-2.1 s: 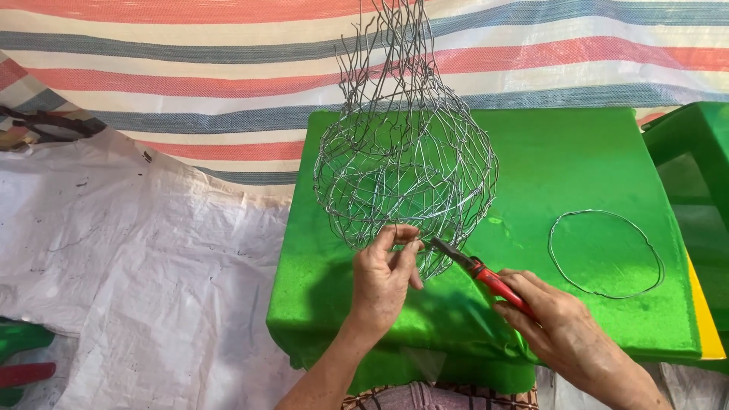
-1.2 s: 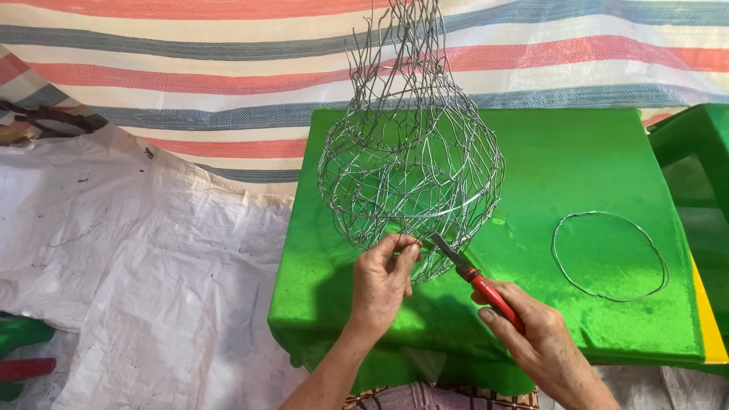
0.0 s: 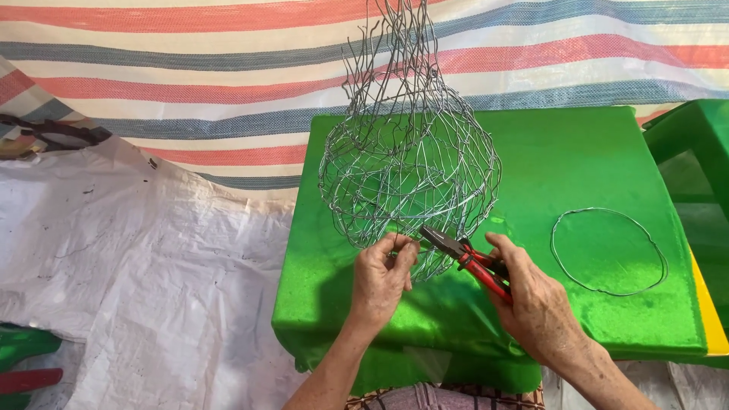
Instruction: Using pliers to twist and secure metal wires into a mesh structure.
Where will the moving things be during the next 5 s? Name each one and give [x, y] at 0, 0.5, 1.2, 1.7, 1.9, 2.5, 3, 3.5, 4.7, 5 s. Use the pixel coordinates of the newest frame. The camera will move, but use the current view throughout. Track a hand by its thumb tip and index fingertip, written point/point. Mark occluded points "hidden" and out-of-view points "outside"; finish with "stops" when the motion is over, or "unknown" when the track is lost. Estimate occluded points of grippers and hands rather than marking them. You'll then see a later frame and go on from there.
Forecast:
red and black pliers: [469, 257] [470, 255] [490, 287] [484, 287] [473, 293] [462, 285] [458, 279] [464, 276] [460, 271] [463, 269]
left hand: [413, 249]/[417, 252] [412, 250]/[418, 251] [411, 257]/[396, 227] [435, 272]/[421, 237] [435, 268]/[427, 237] [427, 259]/[425, 238] [417, 252]/[425, 243] [419, 249]/[423, 249] [421, 252]/[424, 235] [412, 247]/[424, 242]
right hand: [492, 287]/[493, 239] [496, 267]/[493, 241] [496, 326]/[474, 291] [497, 333]/[472, 293] [489, 334]/[463, 306] [486, 324]/[450, 289] [484, 314]/[456, 298] [499, 292]/[464, 282] [493, 294]/[453, 282] [498, 290]/[458, 277]

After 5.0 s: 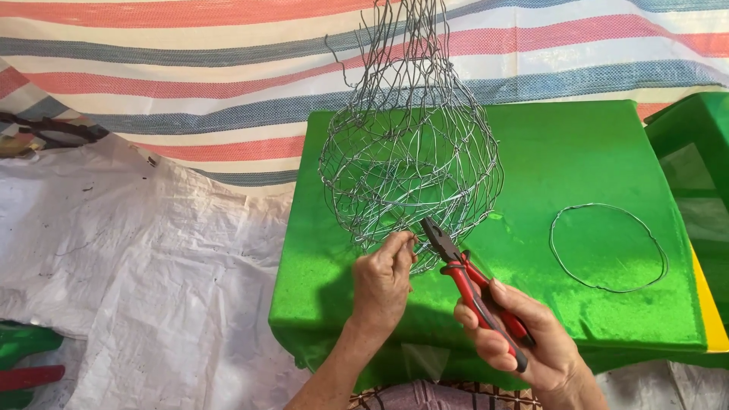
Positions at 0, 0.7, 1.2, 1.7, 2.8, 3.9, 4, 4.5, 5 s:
red and black pliers: [458, 266] [459, 265] [481, 257] [474, 241] [464, 240] [502, 263] [508, 267] [495, 264] [486, 261]
left hand: [407, 244]/[419, 239] [392, 246]/[388, 236] [407, 237]/[404, 217] [407, 235]/[408, 216] [408, 229]/[408, 222] [401, 239]/[396, 219] [408, 246]/[392, 223] [423, 268]/[405, 235] [435, 234]/[440, 217]
right hand: [493, 288]/[454, 274] [489, 297]/[464, 298] [492, 296]/[489, 258] [490, 272]/[490, 246] [472, 272]/[481, 247] [517, 297]/[505, 268] [522, 302]/[505, 277] [507, 299]/[492, 270] [488, 297]/[493, 265]

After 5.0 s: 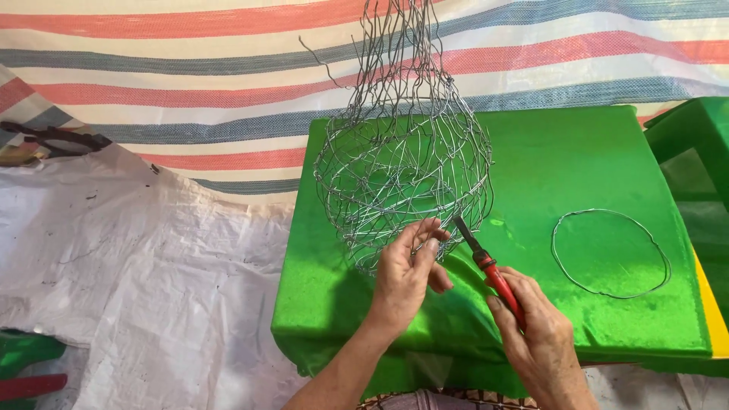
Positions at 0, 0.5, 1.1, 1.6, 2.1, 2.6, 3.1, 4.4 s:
wire mesh basket: [403, 155] [406, 154] [405, 153] [405, 153] [405, 154] [405, 157] [413, 160] [438, 155]
red and black pliers: [489, 268] [473, 273] [457, 268] [454, 269] [460, 268] [488, 290] [579, 153] [547, 203]
left hand: [437, 241]/[442, 224] [445, 241]/[448, 236] [440, 253]/[443, 242] [441, 242]/[444, 240] [442, 241]/[445, 239] [442, 242]/[447, 240] [358, 232]/[342, 207] [361, 95]/[384, 99]
right hand: [491, 304]/[495, 272] [500, 306]/[470, 305] [470, 307]/[449, 305] [470, 305]/[447, 308] [479, 300]/[453, 303] [504, 324]/[475, 320] [563, 174]/[562, 172] [533, 232]/[526, 223]

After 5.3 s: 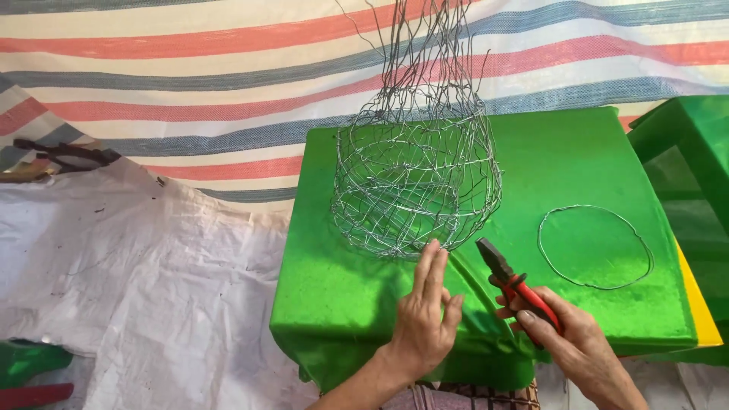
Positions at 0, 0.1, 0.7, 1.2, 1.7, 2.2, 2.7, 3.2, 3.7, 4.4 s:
red and black pliers: [516, 286] [510, 283] [482, 274] [475, 276] [466, 282] [463, 280] [475, 296] [487, 282] [482, 277] [471, 275]
left hand: [460, 293]/[441, 250] [459, 289]/[433, 245] [433, 269]/[428, 241] [432, 251]/[432, 236] [434, 250]/[430, 238] [432, 251]/[429, 241] [430, 253]/[425, 234] [453, 271]/[451, 246] [448, 254]/[447, 228] [465, 254]/[466, 242]
right hand: [521, 317]/[503, 293] [516, 313]/[499, 301] [507, 298]/[479, 295] [503, 297]/[471, 293] [493, 307]/[465, 306] [485, 302]/[462, 306] [494, 325]/[467, 311] [506, 314]/[485, 311] [501, 308]/[479, 306] [484, 307]/[466, 303]

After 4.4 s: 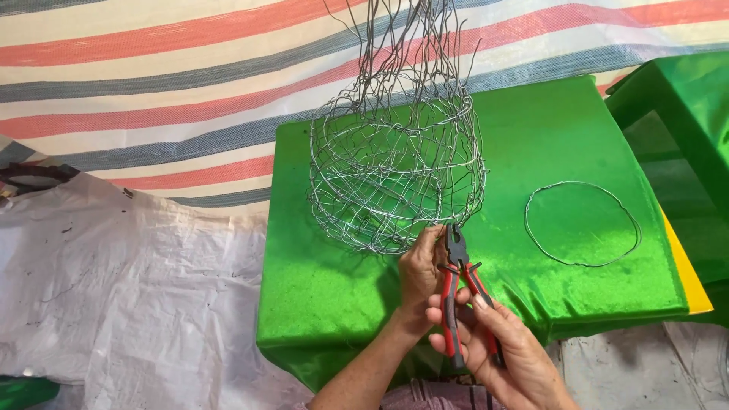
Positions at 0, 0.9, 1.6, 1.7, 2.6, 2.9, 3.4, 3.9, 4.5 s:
left hand: [452, 247]/[451, 234] [442, 238]/[446, 232] [442, 237]/[446, 231] [443, 238]/[446, 231] [441, 238]/[446, 230] [437, 238]/[447, 234] [442, 238]/[445, 232] [442, 240]/[445, 234] [452, 252]/[446, 233]

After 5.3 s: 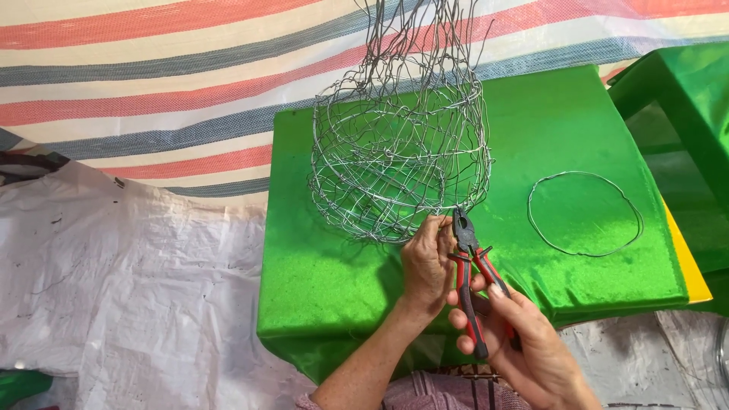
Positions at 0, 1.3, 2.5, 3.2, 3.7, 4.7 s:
red and black pliers: [472, 256] [441, 284] [438, 277] [414, 269] [415, 255] [415, 262]
left hand: [447, 226]/[453, 224] [368, 258]/[363, 246] [374, 237]/[366, 221] [372, 229]/[376, 226] [375, 232]/[373, 235] [374, 235]/[374, 239]
right hand: [491, 293]/[472, 288] [465, 316]/[448, 318] [468, 304]/[446, 308] [444, 299]/[421, 302] [450, 279]/[423, 280] [450, 289]/[424, 288]

